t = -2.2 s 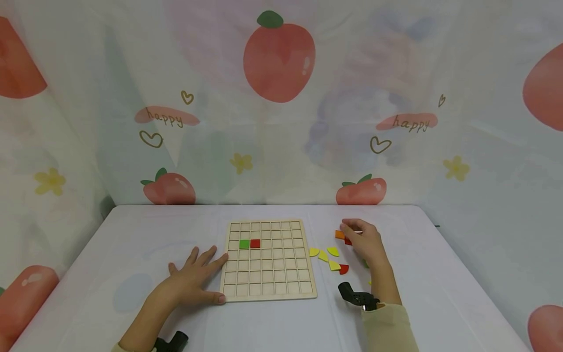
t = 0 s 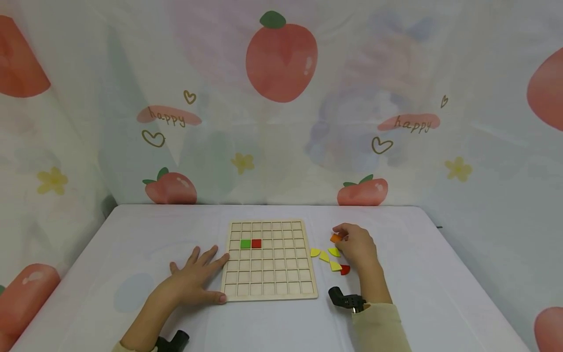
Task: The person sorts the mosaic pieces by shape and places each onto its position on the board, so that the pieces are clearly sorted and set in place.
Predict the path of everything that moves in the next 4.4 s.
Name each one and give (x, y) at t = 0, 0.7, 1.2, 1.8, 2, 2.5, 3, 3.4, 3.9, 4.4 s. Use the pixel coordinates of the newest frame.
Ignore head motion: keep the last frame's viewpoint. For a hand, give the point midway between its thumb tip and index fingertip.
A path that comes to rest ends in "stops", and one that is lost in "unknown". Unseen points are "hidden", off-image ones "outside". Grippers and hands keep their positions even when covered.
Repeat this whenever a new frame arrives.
orange square tile: (335, 239) (336, 238) (335, 238) (334, 237) (334, 237) (334, 235) (330, 232) (326, 231) (320, 230) (316, 230)
right hand: (345, 236) (344, 237) (343, 234) (343, 233) (342, 232) (343, 230) (339, 227) (334, 227) (329, 226) (326, 226)

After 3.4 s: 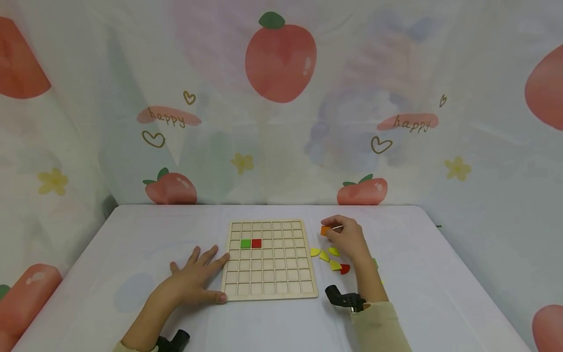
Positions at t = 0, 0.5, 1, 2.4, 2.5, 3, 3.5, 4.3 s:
orange square tile: (325, 231) (320, 230) (316, 230) (299, 235) (297, 235) (294, 237) (292, 238) (284, 237)
right hand: (334, 226) (329, 225) (325, 225) (308, 232) (306, 233) (303, 235) (301, 235) (292, 234)

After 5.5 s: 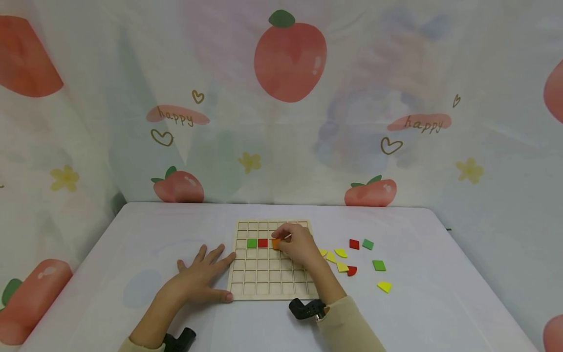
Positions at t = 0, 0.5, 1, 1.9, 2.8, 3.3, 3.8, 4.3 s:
right hand: (285, 239) (283, 239) (283, 239) (283, 237) (315, 230) (334, 225) (344, 224) (350, 224)

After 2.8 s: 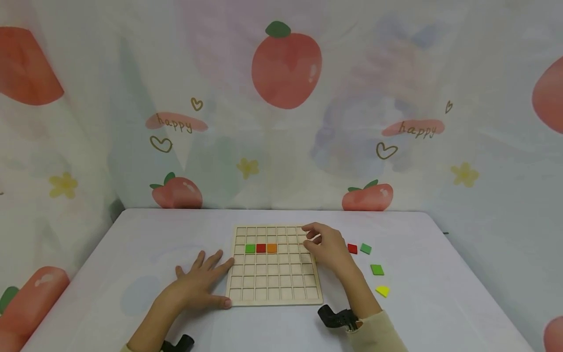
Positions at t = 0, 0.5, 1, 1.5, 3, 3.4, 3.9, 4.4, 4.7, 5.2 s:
right hand: (313, 234) (331, 229) (341, 228) (347, 228) (360, 231) (361, 233) (361, 236) (361, 239) stops

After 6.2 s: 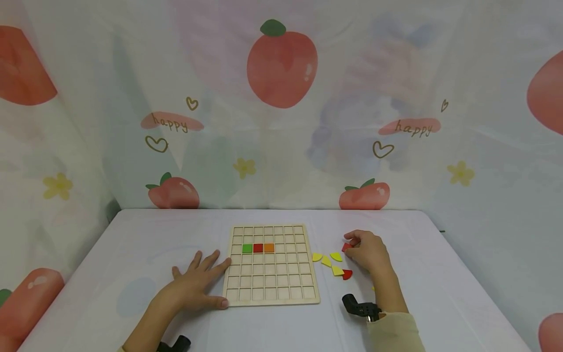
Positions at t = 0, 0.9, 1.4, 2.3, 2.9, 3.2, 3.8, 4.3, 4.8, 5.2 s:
red square tile: (346, 247) (344, 247) (337, 243) (325, 243) (312, 239) (305, 239) (299, 237) (296, 237) (291, 238) (289, 239)
right hand: (355, 245) (352, 241) (346, 238) (333, 239) (320, 233) (315, 233) (309, 231) (305, 232) (301, 233) (298, 234)

